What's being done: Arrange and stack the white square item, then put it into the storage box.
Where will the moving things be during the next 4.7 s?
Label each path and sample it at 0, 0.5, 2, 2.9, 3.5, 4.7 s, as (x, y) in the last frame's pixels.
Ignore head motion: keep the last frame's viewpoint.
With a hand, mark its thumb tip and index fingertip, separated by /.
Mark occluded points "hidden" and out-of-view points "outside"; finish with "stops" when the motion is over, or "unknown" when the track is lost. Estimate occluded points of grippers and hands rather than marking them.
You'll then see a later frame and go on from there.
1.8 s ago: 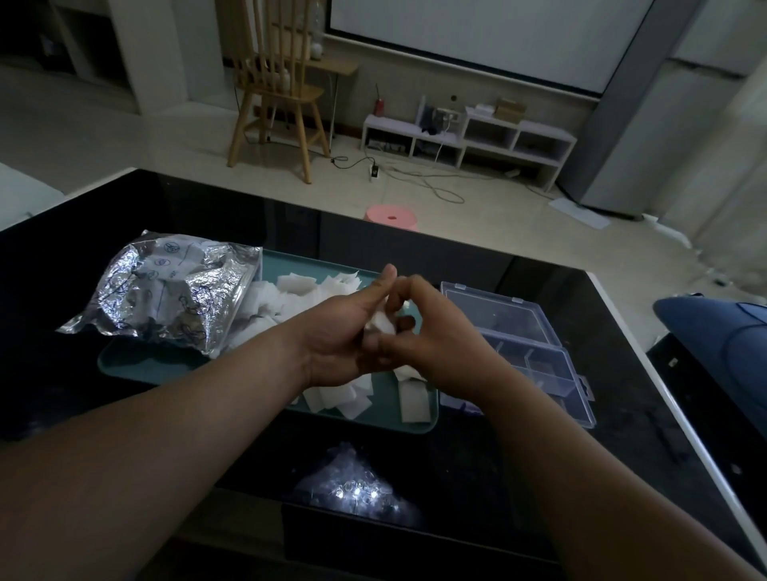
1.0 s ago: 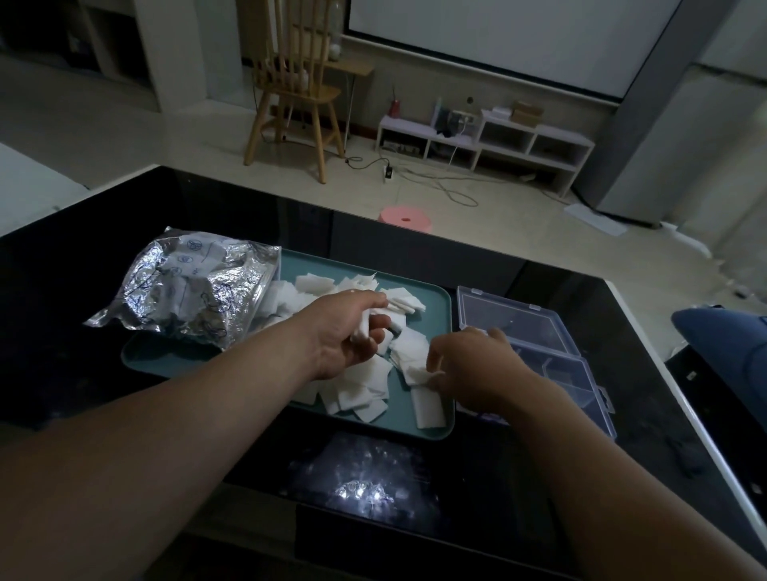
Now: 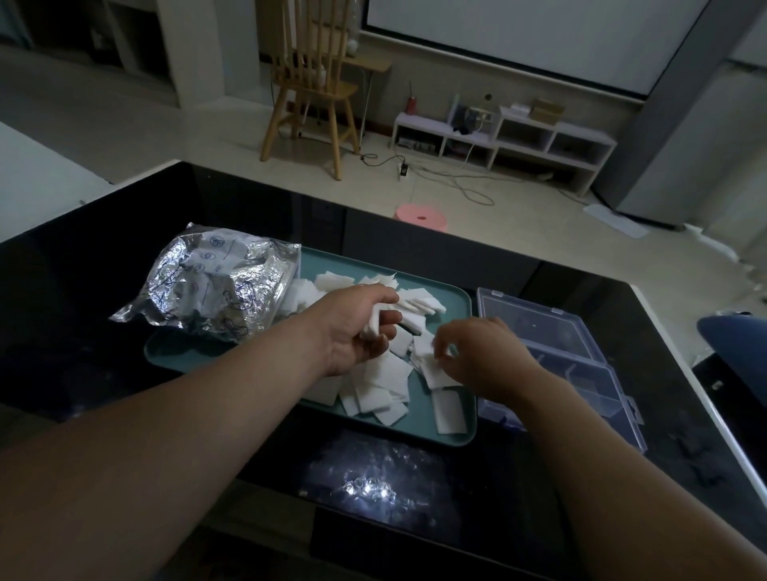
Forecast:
stack of white square pads: (374, 320) (378, 326) (433, 337) (459, 348) (492, 362) (517, 353)
left hand: (398, 297)/(402, 303) (400, 303)/(404, 305) (460, 306)/(467, 318) (473, 290)/(507, 325) (509, 324)/(534, 335) (516, 337)/(534, 335)
right hand: (440, 354)/(433, 352) (440, 328)/(436, 336) (449, 330)/(453, 335) (453, 370)/(471, 340) (491, 381)/(513, 358) (519, 350)/(532, 356)

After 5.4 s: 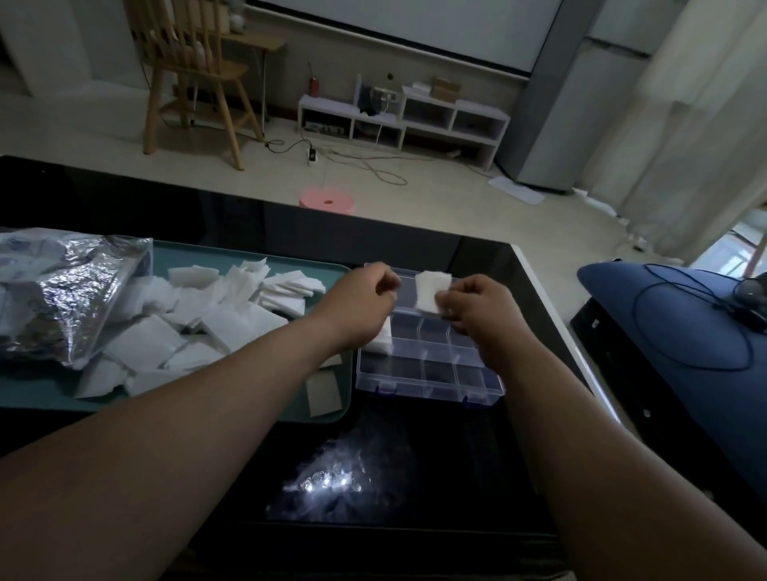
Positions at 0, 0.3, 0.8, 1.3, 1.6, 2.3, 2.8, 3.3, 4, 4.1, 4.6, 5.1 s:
stack of white square pads: (431, 291) (412, 318) (407, 335) stops
stack of white square pads: hidden hidden hidden hidden hidden (276, 289) (309, 259) (283, 296) (262, 297) (257, 298) (261, 309) (269, 313)
left hand: (393, 289)/(398, 281) (390, 321)/(396, 291) (396, 324)/(400, 327) (391, 317)/(400, 308) (311, 270)/(330, 258) (248, 304)/(252, 265) (258, 270)/(250, 265) (293, 283)/(280, 295) (274, 283)/(283, 268) (260, 287)/(278, 272) (278, 248)/(312, 290) (283, 251)/(318, 284)
right hand: (439, 297)/(447, 298) (417, 322)/(426, 318) (419, 332)/(419, 335) (425, 301)/(426, 306) (400, 284)/(388, 283) (293, 308)/(283, 260) (316, 261)/(314, 274) (300, 300)/(272, 308) (308, 289)/(312, 287) (316, 295)/(319, 296) (242, 342)/(267, 300) (248, 333)/(276, 299)

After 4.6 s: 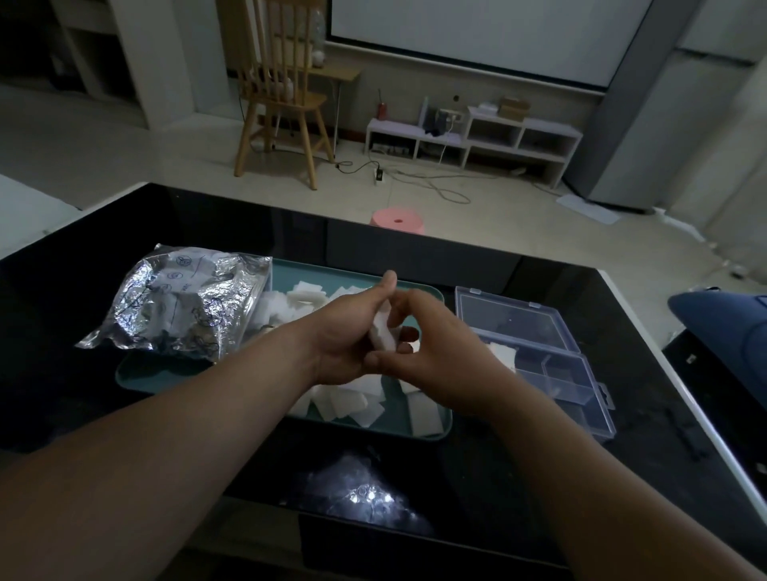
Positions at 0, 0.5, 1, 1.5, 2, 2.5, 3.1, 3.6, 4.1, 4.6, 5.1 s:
stack of white square pads: (382, 328) (390, 332) (391, 319) (387, 322) (319, 290) (329, 302) (331, 304) (381, 325) (439, 349) (441, 358) (444, 354)
left hand: (398, 273)/(428, 313) (405, 276)/(431, 307) (390, 284)/(428, 309) (392, 280)/(425, 299) (341, 271)/(334, 272) (351, 284)/(353, 284) (353, 283)/(354, 282) (435, 293)/(426, 299) (453, 303)/(476, 336) (458, 306)/(472, 334) (446, 303)/(478, 325)
right hand: (368, 358)/(386, 320) (373, 350)/(395, 320) (372, 346)/(402, 320) (377, 332)/(394, 313) (396, 358)/(395, 348) (375, 365)/(367, 365) (346, 390)/(353, 368) (410, 323)/(410, 318) (425, 371)/(450, 347) (426, 378)/(447, 348) (433, 382)/(457, 354)

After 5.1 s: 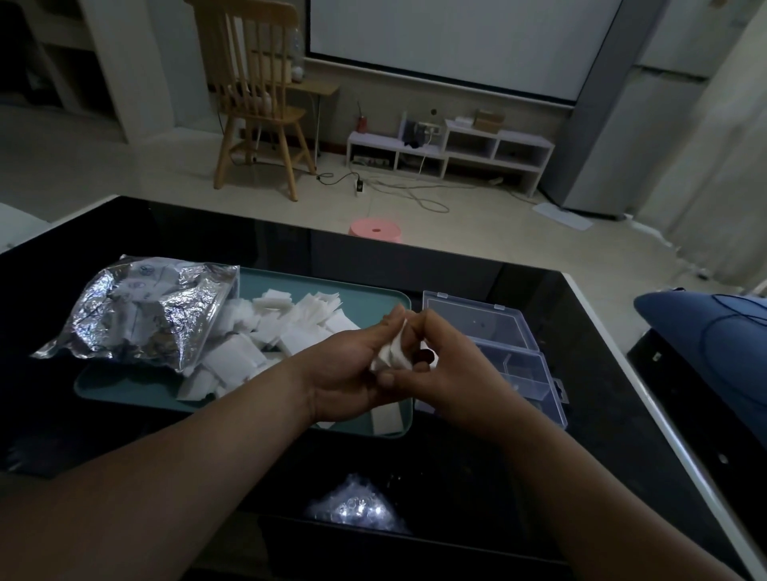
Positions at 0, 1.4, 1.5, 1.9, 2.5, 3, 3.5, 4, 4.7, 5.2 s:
stack of white square pads: (393, 352) (501, 337) (498, 342) (492, 356) (488, 365) (476, 364) (490, 367) stops
stack of white square pads: hidden hidden hidden hidden hidden hidden hidden (360, 358) (352, 320) (333, 339)
left hand: (399, 304)/(431, 325) (454, 345)/(470, 334) (465, 354)/(479, 346) (472, 368)/(476, 350) (486, 373)/(483, 351) (462, 345)/(473, 335) (295, 313)/(302, 306) (318, 321)/(331, 310) (342, 299)/(356, 306) (339, 297)/(355, 302)
right hand: (386, 380)/(410, 352) (508, 339)/(514, 336) (507, 345)/(513, 342) (505, 355)/(510, 354) (505, 355)/(499, 352) (484, 329)/(472, 329) (381, 330)/(377, 330) (362, 352)/(373, 346) (345, 318)/(342, 335) (335, 314)/(330, 335)

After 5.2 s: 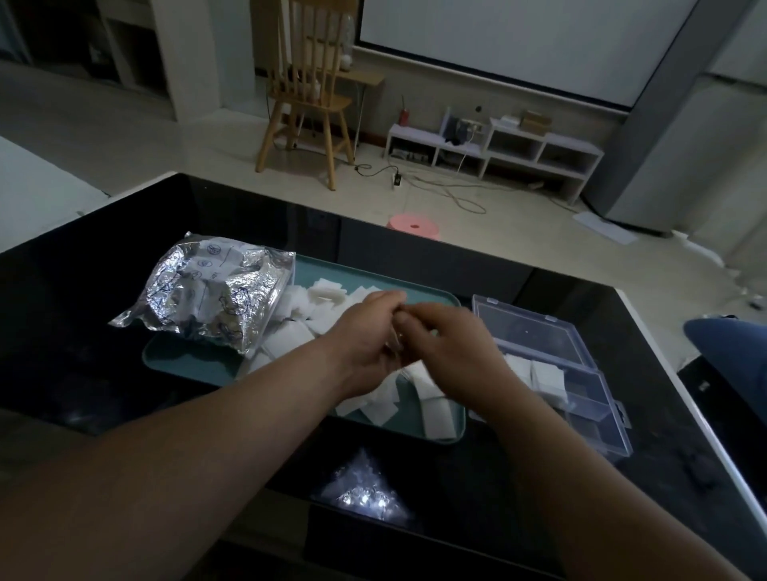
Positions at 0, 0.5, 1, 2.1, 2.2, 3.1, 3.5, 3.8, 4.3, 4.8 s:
stack of white square pads: (395, 337) (379, 347) (393, 333) (407, 366) (405, 356) (399, 357) (384, 361) (358, 324) (365, 339) (408, 344)
white square pad: (437, 418) (437, 418) (437, 418) (437, 418) (437, 418) (422, 352) hidden hidden hidden hidden
left hand: (404, 294)/(418, 301) (399, 323)/(401, 321) (422, 325)/(416, 335) (434, 324)/(444, 329) (424, 320)/(428, 326) (433, 326)/(428, 336) (411, 335)/(412, 334) (380, 298)/(370, 290) (390, 311)/(387, 311) (434, 305)/(440, 317)
right hand: (402, 312)/(394, 332) (427, 387)/(434, 376) (446, 347)/(449, 364) (418, 341)/(419, 350) (415, 342)/(415, 340) (420, 345)/(431, 349) (419, 354)/(408, 347) (404, 376)/(401, 366) (421, 369)/(428, 361) (418, 332)/(417, 340)

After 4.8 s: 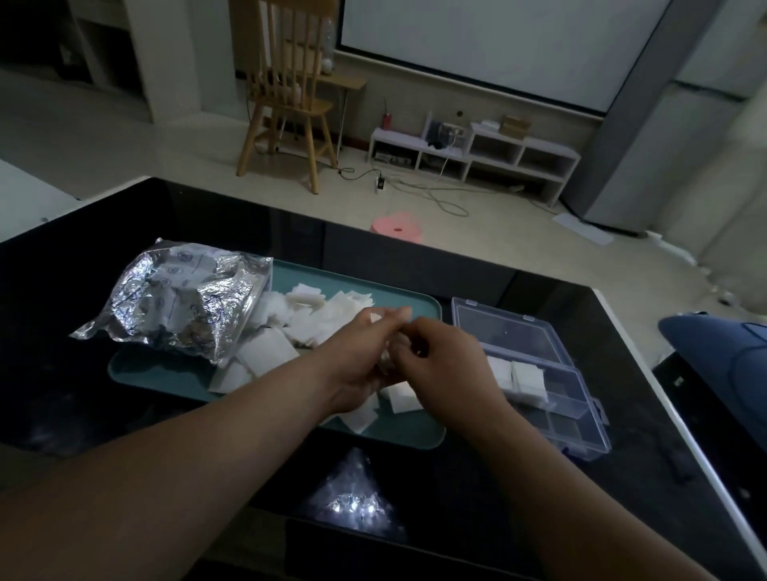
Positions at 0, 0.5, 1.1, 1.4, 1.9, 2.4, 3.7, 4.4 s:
stack of white square pads: (386, 350) (377, 351) (367, 353) (369, 343) (482, 348) hidden (528, 359) (510, 366)
left hand: (411, 310)/(418, 322) (384, 305)/(376, 324) (390, 330)/(389, 329) (389, 319)/(386, 318) (485, 331)/(482, 332) (525, 323)/(528, 345) (532, 326)/(536, 336) (514, 327)/(525, 340)
right hand: (395, 337)/(395, 346) (410, 403)/(397, 372) (402, 408)/(387, 379) (409, 368)/(422, 375) (496, 339)/(484, 366) (513, 368)/(505, 369) (517, 370)/(534, 357) (499, 394)/(524, 359)

